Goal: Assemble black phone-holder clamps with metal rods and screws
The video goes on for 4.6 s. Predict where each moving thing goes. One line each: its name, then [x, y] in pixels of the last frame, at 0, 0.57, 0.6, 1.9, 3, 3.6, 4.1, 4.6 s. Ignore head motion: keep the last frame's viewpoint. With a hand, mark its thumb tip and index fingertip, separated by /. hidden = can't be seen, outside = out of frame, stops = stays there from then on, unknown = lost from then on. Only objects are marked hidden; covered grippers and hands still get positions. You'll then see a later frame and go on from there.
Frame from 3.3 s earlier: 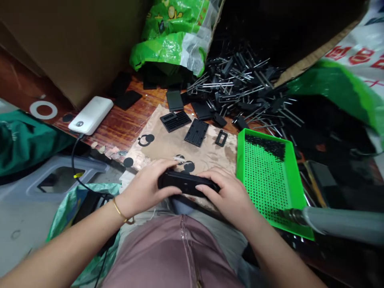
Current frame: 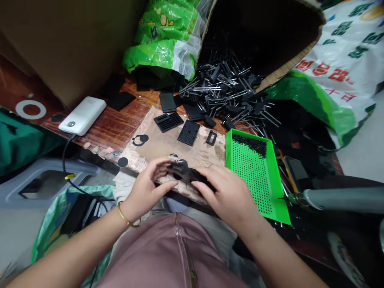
black phone-holder clamp: [187, 174] [180, 181] [180, 181] [191, 179] [182, 181] [192, 182] [193, 191] [189, 180]
left hand: [178, 184]/[175, 165] [181, 182]/[185, 178] [181, 182]/[185, 178] [181, 179]/[183, 175] [181, 165]/[189, 165] [189, 187]/[194, 184] [191, 197]/[193, 194] [177, 185]/[183, 179]
right hand: [193, 180]/[191, 171] [182, 180]/[187, 185] [182, 180]/[187, 184] [204, 181]/[202, 179] [190, 183]/[193, 189] [197, 183]/[191, 170] [193, 190]/[189, 189] [201, 183]/[197, 178]

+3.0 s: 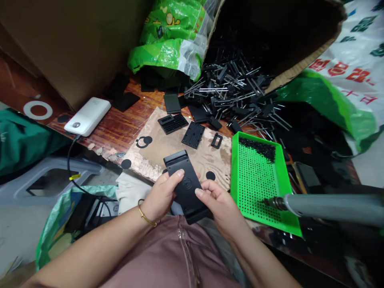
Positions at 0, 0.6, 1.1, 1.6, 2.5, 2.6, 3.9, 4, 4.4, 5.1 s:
black phone-holder clamp: [187, 186] [197, 187] [197, 196] [193, 184] [192, 184] [194, 183] [207, 193] [213, 196] stops
gray electric screwdriver: [339, 206] [339, 206] [339, 206] [339, 206] [339, 206] [339, 206] [339, 206] outside outside outside
left hand: [186, 169]/[194, 169] [193, 192]/[198, 188] [195, 202]/[197, 199] [181, 189]/[187, 183] [204, 197]/[201, 181] [201, 194]/[197, 177] [212, 177]/[219, 171] [218, 179]/[226, 178] [223, 183]/[228, 178] [224, 184]/[229, 186]
right hand: [194, 189]/[197, 194] [202, 189]/[196, 175] [198, 196]/[193, 194] [206, 188]/[202, 183] [203, 181]/[198, 175] [204, 183]/[198, 175] [308, 199]/[350, 172] [331, 193]/outside outside/[338, 183] [374, 206]/[309, 170]

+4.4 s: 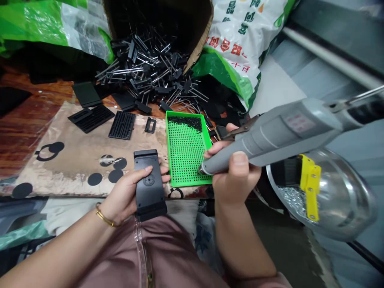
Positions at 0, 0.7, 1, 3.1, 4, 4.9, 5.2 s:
black phone-holder clamp: [149, 185] [149, 186] [150, 187] [143, 190] [129, 193] [135, 196] [134, 198]
gray electric screwdriver: [276, 138] [236, 139] [255, 139] [243, 133] [237, 149] stops
left hand: [154, 169]/[161, 162] [155, 170]/[163, 169] [158, 171]/[165, 169] [150, 173]/[161, 165] [133, 173]/[147, 166] [141, 181]/[153, 176] [145, 183]/[153, 176]
right hand: [238, 151]/[216, 137] [234, 146]/[204, 133] [263, 153]/[209, 127] [230, 150]/[201, 120] [179, 181]/[171, 175] [149, 169]/[149, 169] [148, 169]/[150, 170]

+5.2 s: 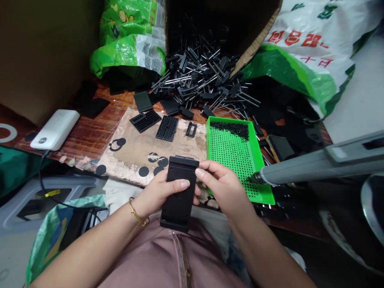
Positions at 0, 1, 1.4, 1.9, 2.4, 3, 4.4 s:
black phone-holder clamp: [179, 194] [177, 188] [173, 185] [178, 176] [174, 176] [165, 175] [165, 174]
left hand: [190, 183]/[196, 178] [187, 180]/[185, 169] [179, 172]/[186, 168] [170, 168]/[170, 156] [166, 176]/[170, 168] [162, 179]/[168, 170] [164, 177]/[166, 171]
right hand: [193, 170]/[193, 172] [192, 168]/[190, 171] [221, 161]/[212, 157] [186, 180]/[183, 178] [185, 181]/[183, 176] [170, 177]/[171, 175] [169, 175]/[171, 176]

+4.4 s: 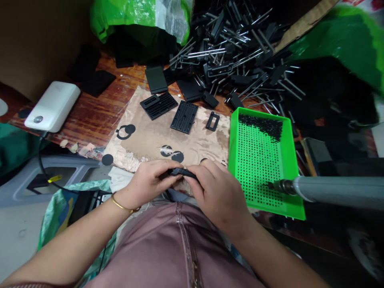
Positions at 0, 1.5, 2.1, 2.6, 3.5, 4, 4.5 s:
black phone-holder clamp: [181, 172] [198, 197] [191, 191] [185, 189] [177, 178] stops
left hand: [180, 176]/[183, 169] [182, 174]/[182, 154] [181, 184]/[183, 182] [179, 183]/[183, 180] [177, 184]/[180, 174] stops
right hand: [187, 175]/[187, 175] [199, 183]/[194, 178] [199, 185]/[193, 179] [191, 186]/[190, 185] [184, 183]/[185, 179] stops

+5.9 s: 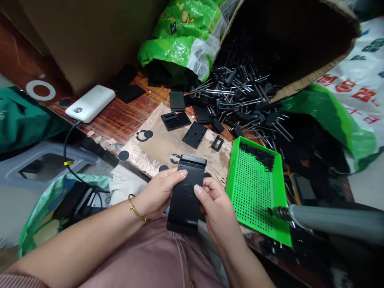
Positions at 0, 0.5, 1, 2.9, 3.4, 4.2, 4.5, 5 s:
black phone-holder clamp: [187, 194] [184, 196] [184, 195] [190, 202] [191, 199] [205, 196] stops
gray electric screwdriver: [342, 222] [342, 222] [342, 222] [342, 222] outside outside outside outside
left hand: [193, 172]/[195, 180] [193, 174]/[198, 179] [196, 182]/[197, 183] [202, 191]/[204, 193] [196, 175]/[206, 182] [212, 178]/[218, 173] [213, 180]/[219, 178] [214, 183]/[221, 182]
right hand: [194, 185]/[195, 187] [192, 186]/[194, 188] [202, 176]/[199, 179] [220, 206]/[230, 190] unknown

